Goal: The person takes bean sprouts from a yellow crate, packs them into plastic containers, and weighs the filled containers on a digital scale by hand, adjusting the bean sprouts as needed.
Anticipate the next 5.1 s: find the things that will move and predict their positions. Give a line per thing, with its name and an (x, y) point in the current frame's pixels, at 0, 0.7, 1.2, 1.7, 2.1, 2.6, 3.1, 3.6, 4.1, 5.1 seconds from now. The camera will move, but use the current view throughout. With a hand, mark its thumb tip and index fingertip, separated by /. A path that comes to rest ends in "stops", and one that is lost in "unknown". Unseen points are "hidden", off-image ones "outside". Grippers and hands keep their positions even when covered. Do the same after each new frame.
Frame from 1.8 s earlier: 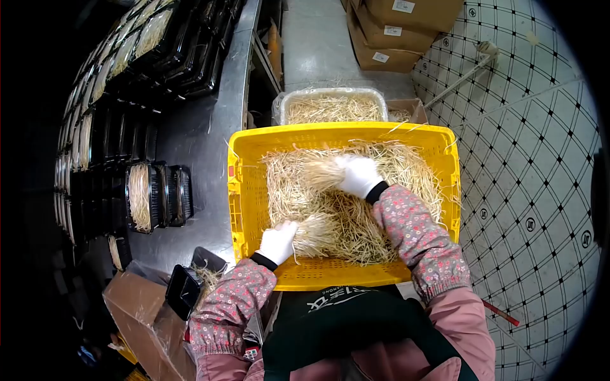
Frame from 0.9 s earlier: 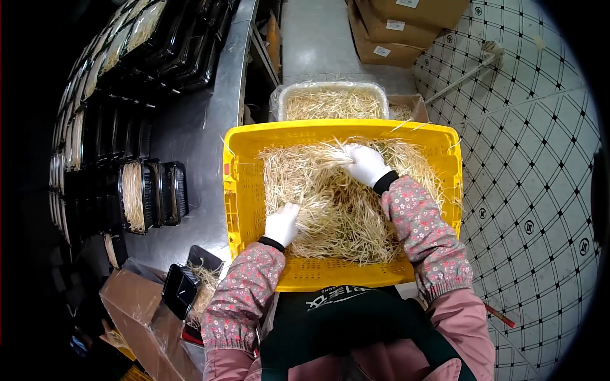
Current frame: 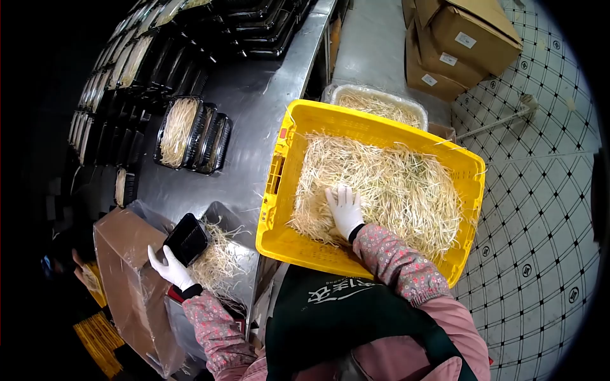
black plastic tray: (186, 240) (188, 237) (169, 257) (172, 327) (178, 335) (175, 336) (173, 343) (175, 342) (170, 347) (171, 334)
bunch of bean sprouts: (335, 195) (333, 186) (259, 231) (167, 341) (172, 334) (173, 335) (173, 343) (177, 336) (171, 345) (172, 333)
left hand: (164, 247)/(148, 246) (175, 257)/(177, 259) (155, 280)/(145, 279) (172, 338)/(161, 332) (179, 341)/(163, 337) (178, 338)/(165, 335) (177, 367)/(167, 366) (180, 333)/(164, 329) (187, 353)/(160, 352) (181, 328)/(171, 325)
right hand: (335, 215)/(330, 186) (344, 203)/(347, 173) (284, 240)/(266, 195) (173, 335)/(160, 333) (186, 344)/(171, 336) (170, 317)/(170, 314) (178, 279)/(175, 270) (177, 320)/(173, 316) (147, 323)/(146, 317) (173, 343)/(161, 322)

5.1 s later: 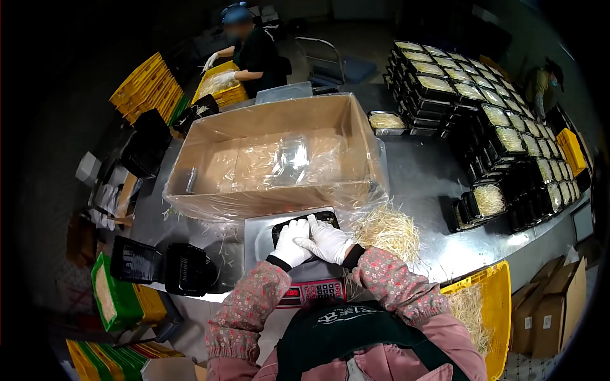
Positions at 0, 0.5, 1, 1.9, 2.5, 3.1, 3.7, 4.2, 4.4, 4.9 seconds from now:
black plastic tray: (305, 232) (305, 235) (302, 240) (307, 241) (307, 238) (308, 239) (319, 235) (435, 234) (501, 189) (497, 196)
clear plastic lid: hidden (318, 172) (325, 168) (307, 237) (307, 236) (307, 237) (319, 235) (436, 232) (503, 186) (499, 192)
bunch of bean sprouts: (305, 232) (306, 236) (303, 241) (308, 243) (306, 240) (308, 241) (318, 237) (435, 232) (502, 186) (499, 192)
left hand: (316, 243)/(309, 226) (299, 250)/(279, 224) (246, 252)/(245, 241) (281, 245)/(271, 230) (273, 235)/(273, 228) (278, 233)/(277, 227) (293, 258)/(291, 253) (365, 242)/(359, 220) (349, 231)/(350, 219) (200, 257)/(177, 258)
right hand: (298, 240)/(312, 214) (322, 184)/(329, 178) (338, 164)/(341, 162) (335, 221)/(331, 210) (323, 218)/(326, 217) (322, 213)/(326, 215) (350, 247)/(359, 244) (452, 224)/(454, 213) (513, 196)/(515, 198) (496, 226)/(493, 229)

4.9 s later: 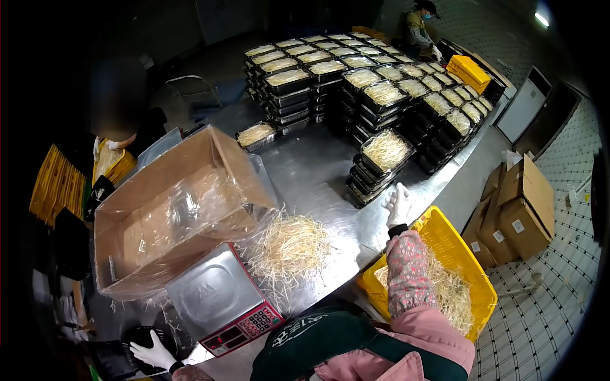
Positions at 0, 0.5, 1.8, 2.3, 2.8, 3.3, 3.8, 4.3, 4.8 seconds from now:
black plastic tray: hidden (152, 348) (320, 234) stops
left hand: (148, 334)/(131, 342) (130, 347)/(130, 353) (419, 281)/(419, 274) (426, 266)/(422, 277) (398, 277)/(390, 273) (415, 277)/(406, 275) (413, 273)/(410, 267) (405, 283)/(399, 277) (404, 260)/(399, 247)
right hand: (398, 184)/(398, 187) (356, 237)/(358, 229) (465, 315)/(471, 311) (439, 288)/(456, 278) (455, 285)/(459, 273) (417, 287)/(427, 283) (440, 290)/(444, 280) (407, 281)/(410, 280) (436, 262)/(445, 259)

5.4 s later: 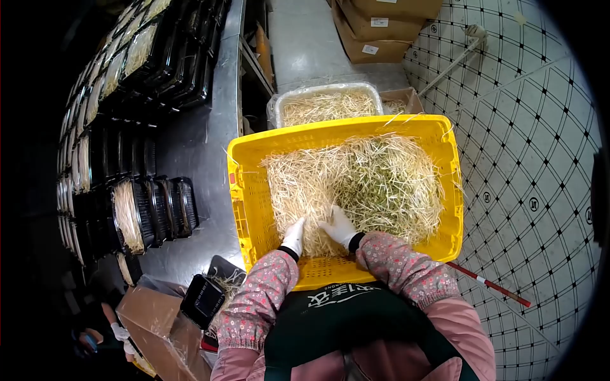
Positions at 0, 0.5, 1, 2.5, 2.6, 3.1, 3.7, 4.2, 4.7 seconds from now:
black plastic tray: (203, 301) (203, 301) (203, 301) (203, 301) (204, 294) (205, 295) (208, 303) (203, 377) outside
bunch of bean sprouts: hidden hidden (314, 187) (319, 200) (319, 200) (316, 192) (299, 214) (205, 368) outside
left hand: (305, 216)/(302, 217) (316, 242)/(283, 213) (310, 213)/(299, 171) (191, 285)/(183, 278) (188, 296)/(176, 293) (196, 322)/(194, 328) (195, 327)/(194, 325) (209, 379)/(189, 380) outside
right hand: (318, 223)/(327, 206) (333, 189)/(347, 150) (334, 193)/(318, 160) (325, 235)/(314, 190) (322, 234)/(311, 192) (327, 219)/(311, 174) (318, 227)/(307, 190) (212, 360)/(197, 357) outside

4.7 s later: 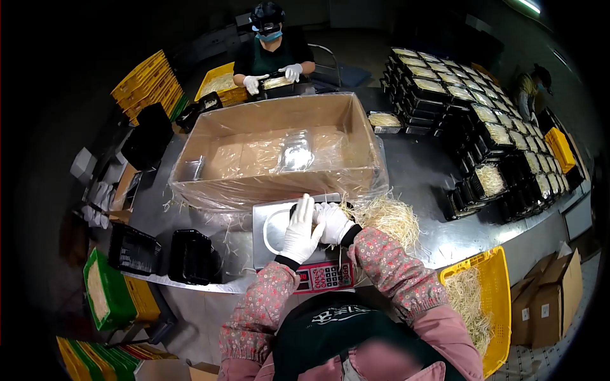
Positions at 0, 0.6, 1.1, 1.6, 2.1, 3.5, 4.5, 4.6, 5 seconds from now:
clear plastic lid: hidden hidden hidden hidden hidden (324, 161) (309, 218) (309, 223) (308, 225)
bunch of bean sprouts: (329, 217) (331, 219) (318, 222) (318, 222) (319, 221) (310, 220) (312, 225) stops
left hand: (324, 225)/(310, 199) (323, 225)/(318, 204) (294, 219)/(282, 199) (319, 234)/(307, 208) (323, 240)/(301, 206) (292, 232)/(282, 217) (285, 210)/(273, 202) (278, 216)/(269, 211) (279, 217)/(278, 214)
right hand: (317, 230)/(310, 211) (347, 217)/(349, 214) (382, 212)/(384, 204) (339, 227)/(332, 207) (374, 203)/(375, 198) (339, 163)/(343, 160) (330, 202)/(330, 196) (326, 202)/(328, 199) (325, 201)/(325, 205)

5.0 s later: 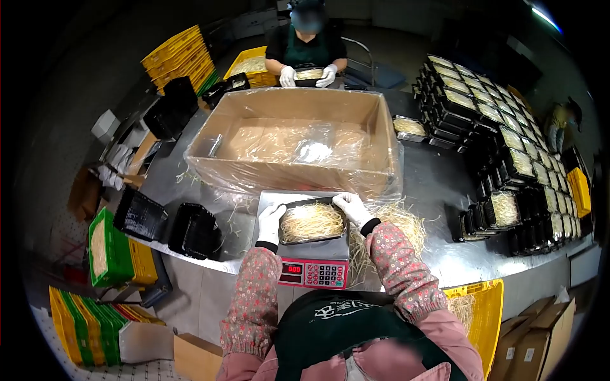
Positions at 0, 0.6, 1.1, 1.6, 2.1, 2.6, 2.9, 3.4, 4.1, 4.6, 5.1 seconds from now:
black plastic tray: (312, 222) (312, 223) (369, 247) (517, 200) (513, 203) stops
black plastic tray: hidden hidden hidden hidden hidden (193, 228) (223, 171) (420, 226) (430, 236) stops
clear plastic lid: (312, 220) (312, 222) (369, 246) (518, 199) stops
bunch of bean sprouts: (312, 223) (313, 224) (369, 247) (518, 198) stops
bunch of bean sprouts: hidden hidden hidden hidden hidden hidden hidden hidden (463, 375) (460, 374) (487, 375)
left hand: (284, 207)/(283, 204) (289, 242)/(287, 237) (335, 238)/(333, 231) (399, 231)/(401, 225) (239, 211)/(225, 203) (187, 233)/(185, 232) (229, 193)/(221, 191) (410, 235)/(417, 235) (450, 368)/(450, 360) (462, 333)/(458, 332) (472, 311)/(469, 309)
right hand: (332, 199)/(332, 203) (342, 232)/(349, 229) (399, 245)/(404, 242) (525, 209)/(528, 214) (521, 231)/(517, 234) (421, 248)/(422, 242) (408, 261)/(409, 256) (420, 356)/(424, 351) (455, 376)/outside (453, 377)/(462, 380) outside/(489, 377)

